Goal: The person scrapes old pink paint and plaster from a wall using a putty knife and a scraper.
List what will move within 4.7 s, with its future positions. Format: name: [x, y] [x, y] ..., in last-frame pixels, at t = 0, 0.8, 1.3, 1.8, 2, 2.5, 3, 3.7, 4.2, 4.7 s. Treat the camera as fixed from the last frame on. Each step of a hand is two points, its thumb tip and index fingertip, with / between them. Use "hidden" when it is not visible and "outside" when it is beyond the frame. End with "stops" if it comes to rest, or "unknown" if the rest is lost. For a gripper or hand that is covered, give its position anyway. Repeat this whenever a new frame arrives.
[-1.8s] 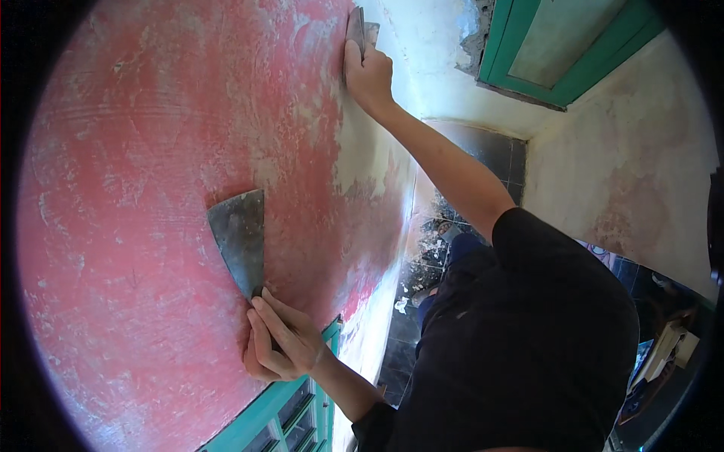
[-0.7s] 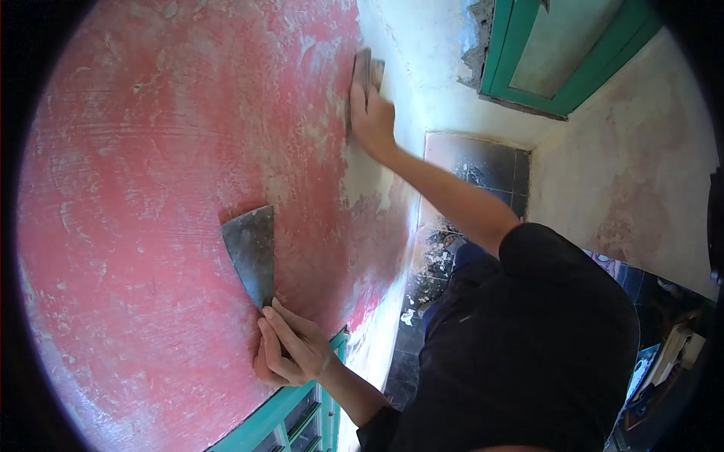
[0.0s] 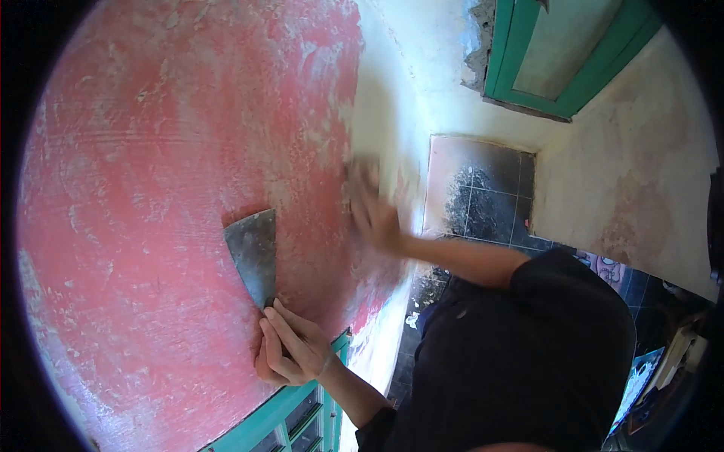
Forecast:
worn piece of sandpaper: [362, 183] [359, 110] [360, 106] [358, 112] [361, 83] [368, 58] [370, 43] [360, 176] [362, 151] [361, 120]
right hand: [357, 190]/[358, 160] [353, 134]/[359, 100] [353, 124]/[352, 95] [348, 131]/[351, 97] [350, 104]/[358, 76] [356, 79]/[361, 57] [355, 70]/[360, 43] [356, 184]/[357, 151] [357, 166]/[359, 132] [356, 140]/[360, 107]

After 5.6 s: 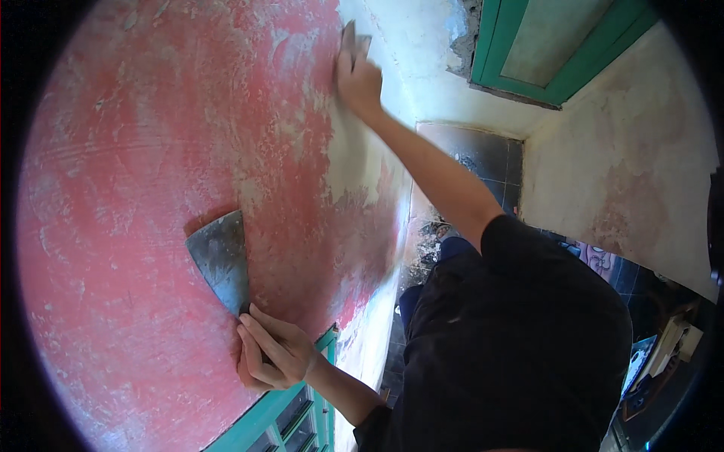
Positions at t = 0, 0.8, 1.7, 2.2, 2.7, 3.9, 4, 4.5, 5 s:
worn piece of sandpaper: [353, 51] [345, 194] [350, 95] [350, 78] [352, 64] [345, 155] [348, 197] [346, 199] [345, 188]
right hand: [338, 67]/[349, 45] [340, 204]/[342, 172] [339, 112]/[342, 113] [341, 101]/[349, 68] [341, 84]/[347, 63] [342, 166]/[342, 135] [343, 210]/[341, 175] [342, 204]/[338, 171] [341, 195]/[340, 164]

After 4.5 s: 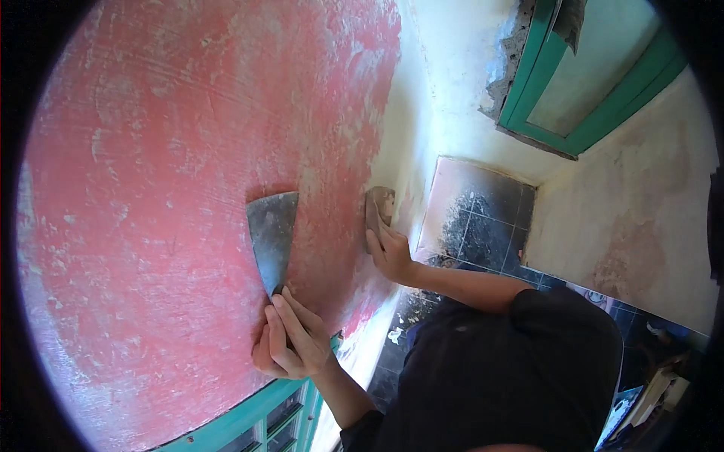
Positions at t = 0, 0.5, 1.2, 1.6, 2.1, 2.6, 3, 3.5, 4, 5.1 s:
worn piece of sandpaper: [380, 209] [379, 199] [389, 147] [380, 201] [377, 199] [379, 215] [393, 131] [389, 128] [402, 111] [385, 154]
left hand: [281, 290]/[273, 296] [282, 288]/[273, 296] [285, 285]/[275, 294] [283, 287]/[274, 294] [281, 286]/[272, 294] [274, 287]/[266, 296] [276, 286]/[268, 294] [275, 285]/[268, 292] [276, 283]/[266, 298] [274, 284]/[267, 313]
right hand: [374, 213]/[379, 181] [373, 206]/[379, 175] [384, 159]/[390, 138] [371, 215]/[379, 183] [373, 206]/[384, 173] [374, 218]/[384, 187] [383, 145]/[396, 116] [382, 140]/[391, 115] [391, 124]/[406, 97] [378, 169]/[384, 143]

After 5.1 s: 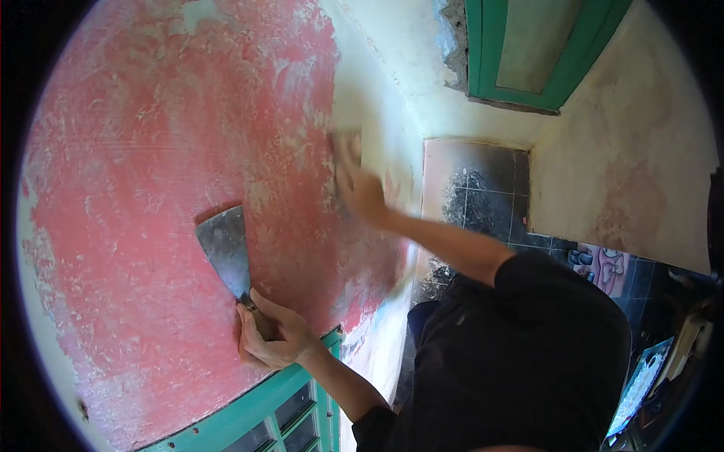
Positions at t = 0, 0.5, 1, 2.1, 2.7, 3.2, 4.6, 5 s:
metal putty knife: [235, 275] [236, 273] [246, 276] [242, 280] [243, 279] [246, 275] [400, 290] [411, 329]
worn piece of sandpaper: [345, 153] [355, 102] [345, 145] [343, 160] [347, 204] [346, 151] [419, 278] [442, 324]
left hand: [251, 291]/[245, 316] [253, 290]/[245, 312] [259, 291]/[255, 313] [259, 294]/[252, 318] [260, 295]/[255, 320] [260, 293]/[259, 317] [419, 297]/[396, 292] [445, 329]/[418, 319]
right hand: [341, 169]/[343, 142] [345, 118]/[348, 97] [337, 165]/[337, 143] [346, 174]/[343, 148] [352, 220]/[344, 200] [350, 176]/[345, 160] [440, 278]/[429, 271] [459, 309]/[452, 311]

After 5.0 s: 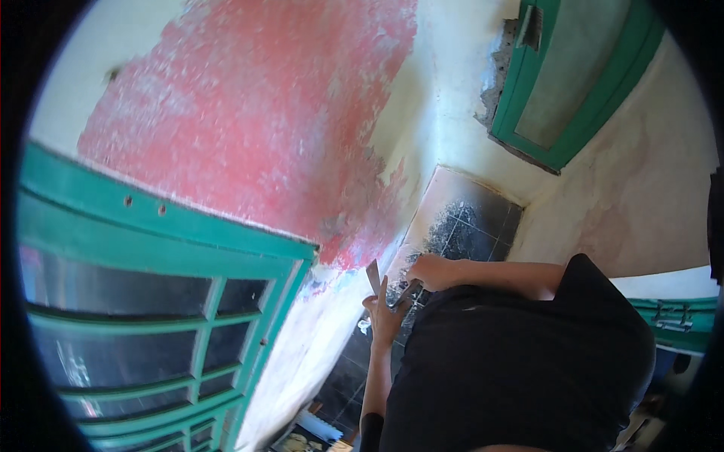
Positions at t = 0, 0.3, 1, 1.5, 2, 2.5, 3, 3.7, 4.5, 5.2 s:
metal putty knife: [377, 287] [389, 294] [396, 293] [401, 292] [428, 251] [437, 184] [421, 170] [406, 158] stops
worn piece of sandpaper: [406, 293] [407, 289] [412, 283] [411, 274] [434, 233] [413, 228] [403, 233] [412, 230] [431, 223] [434, 221]
left hand: [407, 300]/[387, 277] [413, 300]/[408, 300] [415, 287]/[424, 281] [416, 281]/[423, 275] [433, 246]/[440, 238] [421, 233]/[420, 229] [409, 236]/[405, 235] [414, 227]/[421, 234] [434, 220]/[441, 225] [437, 218]/[443, 223]
right hand: [427, 283]/[419, 284] [419, 280]/[412, 270] [430, 317]/[440, 313] [432, 312]/[433, 311] [438, 239]/[428, 248] [441, 188]/[438, 191] [436, 168]/[430, 166] [417, 151]/[412, 153] stops

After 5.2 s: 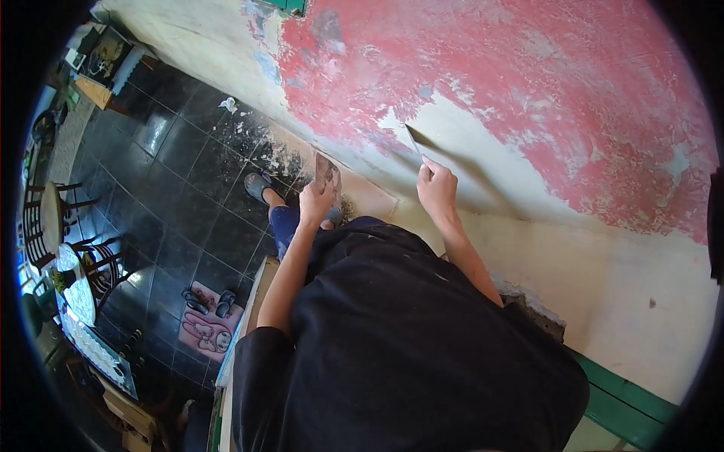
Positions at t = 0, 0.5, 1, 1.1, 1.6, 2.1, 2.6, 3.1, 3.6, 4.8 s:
metal putty knife: [417, 150] [407, 149] [416, 147] [407, 145] [414, 148] [405, 141] [408, 141] [405, 139] stops
right hand: [424, 164]/[421, 156] [414, 160]/[412, 153] [420, 161]/[420, 151] [414, 157]/[414, 146] [420, 163]/[419, 154] [414, 155]/[414, 146] [415, 156]/[414, 146] [413, 152]/[411, 144] [416, 154]/[414, 147] [415, 148]/[413, 140]

